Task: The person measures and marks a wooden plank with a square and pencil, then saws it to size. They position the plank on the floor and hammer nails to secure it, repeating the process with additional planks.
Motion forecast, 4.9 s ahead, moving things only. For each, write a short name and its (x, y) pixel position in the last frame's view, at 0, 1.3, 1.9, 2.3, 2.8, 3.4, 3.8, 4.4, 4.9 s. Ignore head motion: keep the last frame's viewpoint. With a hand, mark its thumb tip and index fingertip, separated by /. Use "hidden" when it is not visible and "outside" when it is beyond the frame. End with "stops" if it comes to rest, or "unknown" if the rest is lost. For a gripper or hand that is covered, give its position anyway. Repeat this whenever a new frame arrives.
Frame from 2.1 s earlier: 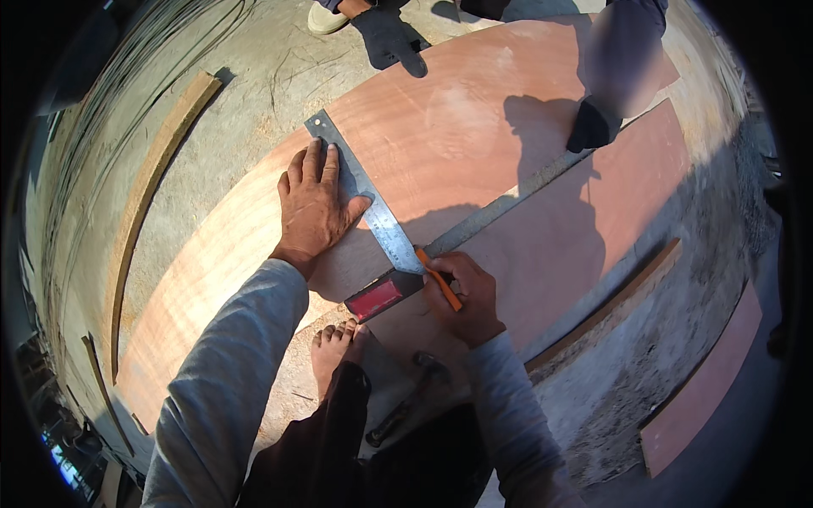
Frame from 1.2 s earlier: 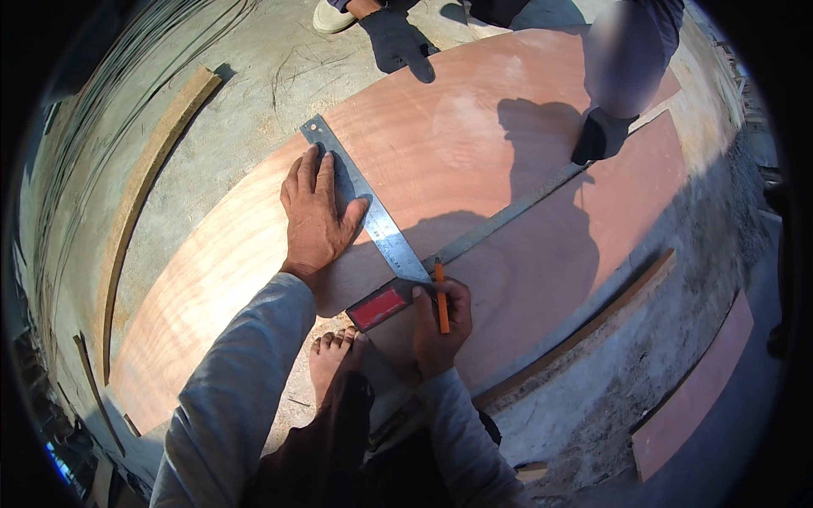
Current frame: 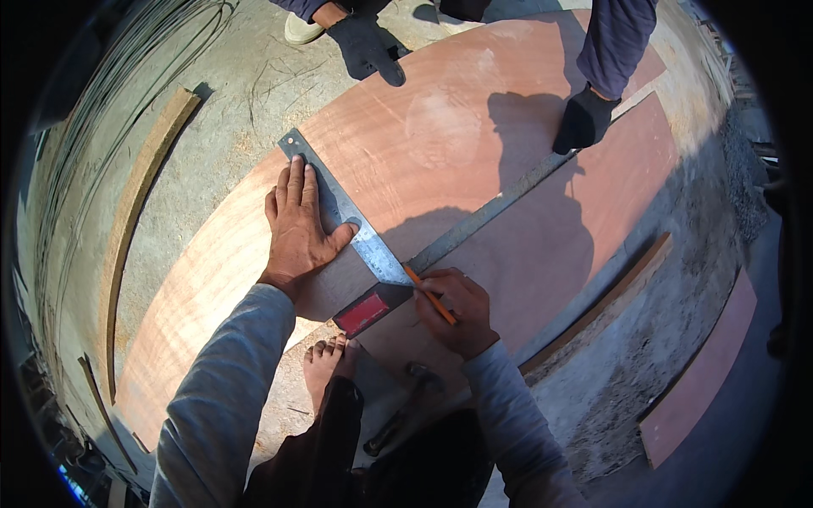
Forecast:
steel try square with red handle: (361, 236) (367, 233) (552, 425) (457, 476) (447, 492) (447, 492) (447, 492) (447, 492) hidden
orange carpenter pencil: (429, 295) hidden hidden hidden hidden outside outside outside hidden
hand saw with wooden handle: hidden hidden hidden outside outside (329, 489) (330, 488) (368, 504) (492, 484)
long plywood panel with edge batten: (337, 267) (337, 267) (318, 280) (422, 259) stops
left hand: (351, 227)/(308, 165) (363, 227)/(312, 169) (279, 321)/(261, 289) (314, 273)/(314, 254) (318, 263)/(319, 244) (289, 254)/(291, 233) (257, 265)/(259, 240) (362, 329)/(378, 287) (448, 347)/(425, 303)
right hand: (419, 294)/(425, 285) (437, 314)/(434, 302) (535, 464)/(533, 455) (440, 505)/(437, 499) outside (281, 500)/(285, 501) (276, 500)/outside (289, 504)/(295, 507) outside

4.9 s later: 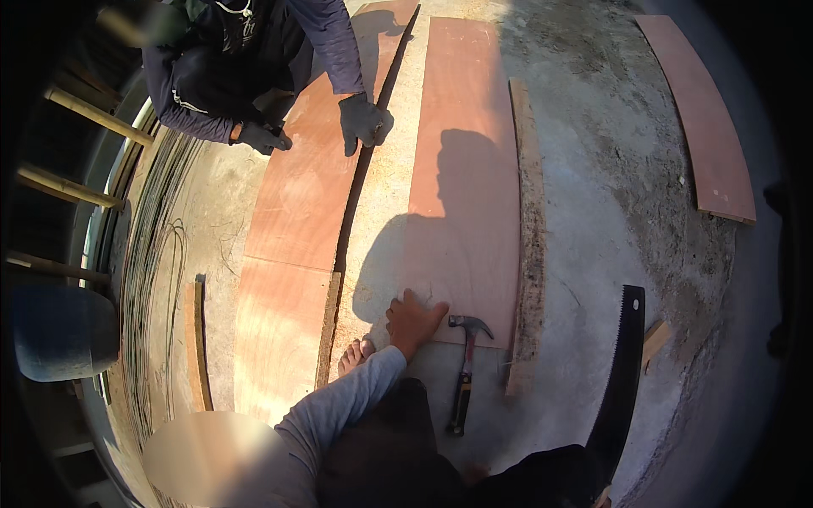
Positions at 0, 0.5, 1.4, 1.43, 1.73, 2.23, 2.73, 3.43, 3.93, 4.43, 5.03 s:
hand saw with wooden handle: (619, 394) (347, 257) (265, 245) (264, 247) (267, 252) (265, 258) (281, 266) (247, 260) (239, 264) (259, 269) (271, 277)
long plywood panel with edge batten: (290, 273) (290, 273) (285, 307) (285, 305) (279, 306) stops
left hand: (434, 304)/(399, 291) (244, 276)/(237, 270) (242, 262)/(248, 268) (242, 262)/(248, 268) (233, 258)/(241, 264) (230, 253)/(237, 262) (227, 249)/(233, 259) (229, 251)/(235, 261) stops
right hand: (584, 505)/(594, 498) (522, 334)/(510, 295) (375, 290)/(354, 243) (378, 293)/(355, 248) (382, 293)/(362, 250) (382, 298)/(364, 259) (409, 306)/(384, 268) (388, 301)/(359, 264) (374, 302)/(341, 261) (389, 302)/(351, 260) (384, 310)/(349, 270)

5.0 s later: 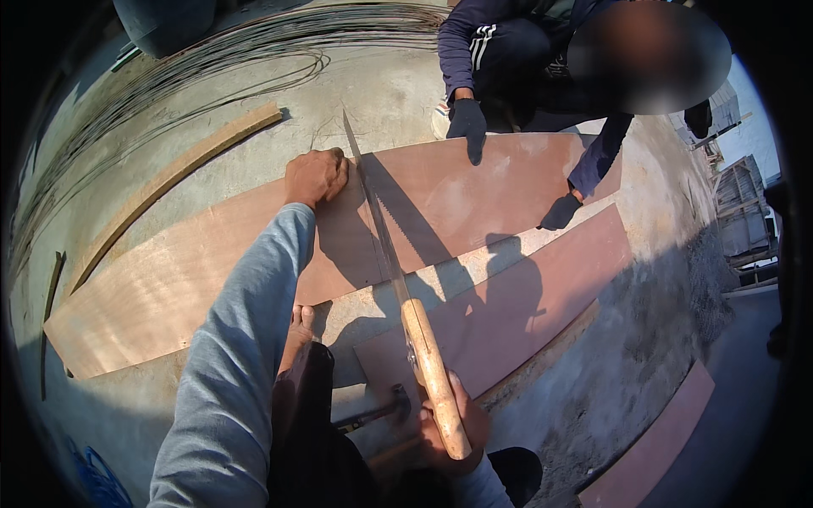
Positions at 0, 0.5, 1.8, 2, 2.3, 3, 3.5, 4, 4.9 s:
hand saw with wooden handle: (396, 273) (375, 200) (379, 217) (400, 308) (387, 256) (376, 225) (385, 267) (408, 339) (404, 337)
long plywood panel with edge batten: (327, 239) (326, 240) (328, 244) (326, 243) (325, 245) (324, 244) (323, 247) (326, 246) (310, 261)
left hand: (341, 155)/(335, 158) (341, 161)/(336, 164) (341, 156)/(335, 160) (342, 154)/(336, 158) (339, 158)/(334, 161) (341, 162)/(335, 165) (343, 158)/(334, 162) (363, 162)/(335, 169) (352, 157)/(320, 163)
right hand: (419, 380)/(439, 338) (406, 336)/(425, 290) (406, 348)/(422, 307) (417, 400)/(435, 362) (414, 376)/(434, 334) (402, 360)/(420, 321) (416, 393)/(427, 358) (429, 415)/(440, 389) (407, 430)/(427, 393)

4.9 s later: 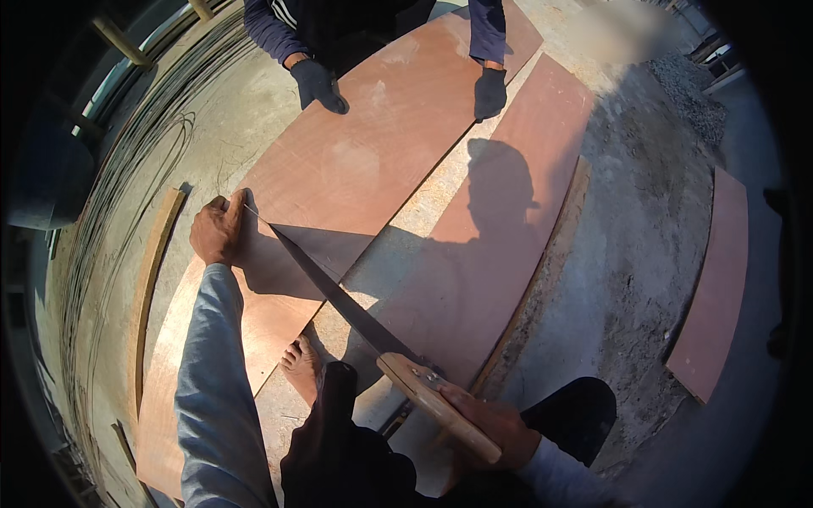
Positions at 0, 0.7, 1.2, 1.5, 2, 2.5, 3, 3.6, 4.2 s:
hand saw with wooden handle: (368, 328) (379, 337) (398, 348) (379, 329) (413, 353) (395, 320) (354, 288) (373, 304) (393, 314)
long plywood panel with edge batten: (273, 298) (254, 300) (256, 310) (253, 318) (260, 320) (256, 322) stops
left hand: (242, 190)/(225, 213) (231, 187)/(215, 205) (235, 188)/(220, 208) (233, 187)/(219, 207) (233, 185)/(221, 202) (231, 189)/(222, 206) (229, 193)/(224, 198) (221, 193)/(217, 204) (222, 208)/(220, 208)
right hand: (424, 415)/(420, 372) (427, 425)/(425, 385) (448, 431)/(450, 388) (444, 419)/(440, 375) (460, 421)/(455, 379) (454, 398)/(443, 349) (426, 376)/(418, 330) (438, 373)/(427, 337) (480, 383)/(471, 350)

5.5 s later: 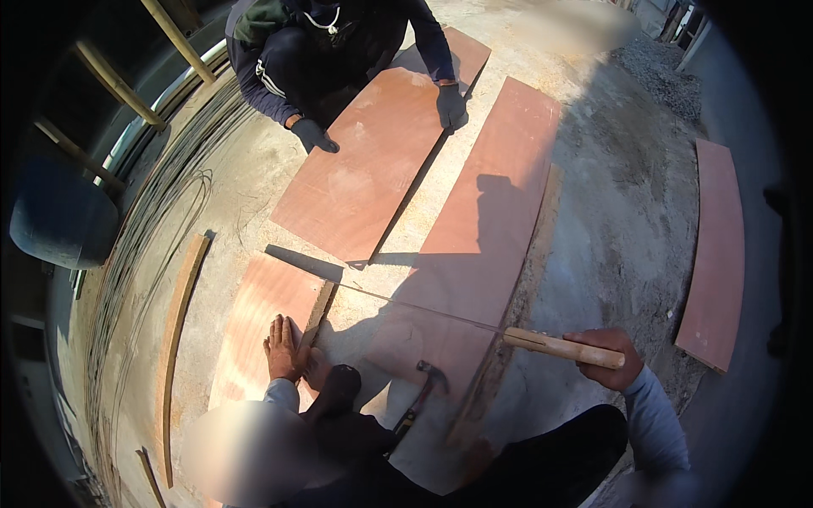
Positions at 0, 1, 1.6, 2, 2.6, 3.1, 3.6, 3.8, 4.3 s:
hand saw with wooden handle: (470, 323) hidden hidden hidden (431, 499) stops
long plywood panel with edge batten: (258, 343) (249, 421) (242, 433) (243, 447) stops
left hand: (308, 347)/(283, 319) (302, 504)/(297, 505) outside outside outside outside outside outside (183, 496)/(163, 478)
right hand: (585, 366)/(570, 335) (562, 340)/(561, 331) (311, 342)/(305, 343) (288, 276)/(275, 268) (288, 457)/(277, 441) unknown

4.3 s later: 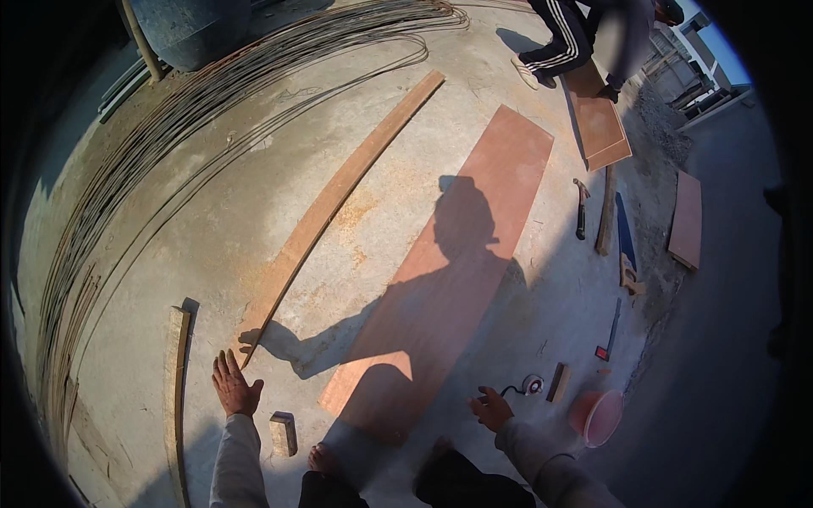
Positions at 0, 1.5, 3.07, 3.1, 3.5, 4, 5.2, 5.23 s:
long plywood panel with edge batten: (445, 273) (415, 302) (405, 340) (403, 338) (398, 331) (373, 333) (332, 328) (332, 325)
small wooden block: (283, 433) (283, 433) (283, 433) (283, 433) (214, 480) (200, 496) stops
left hand: (259, 386)/(227, 354) (288, 416)/(292, 415) (248, 442)/(228, 435) (263, 451)/(244, 443) (230, 467)/(218, 465) (249, 434)/(256, 437) (233, 418)/(223, 411) (229, 417)/(220, 410)
right hand: (467, 404)/(480, 392) (418, 397)/(420, 386) (427, 389)/(424, 381) (424, 389)/(420, 381) (416, 386)/(412, 377) (373, 405)/(376, 400) (405, 412)/(409, 411) (413, 415)/(417, 414)

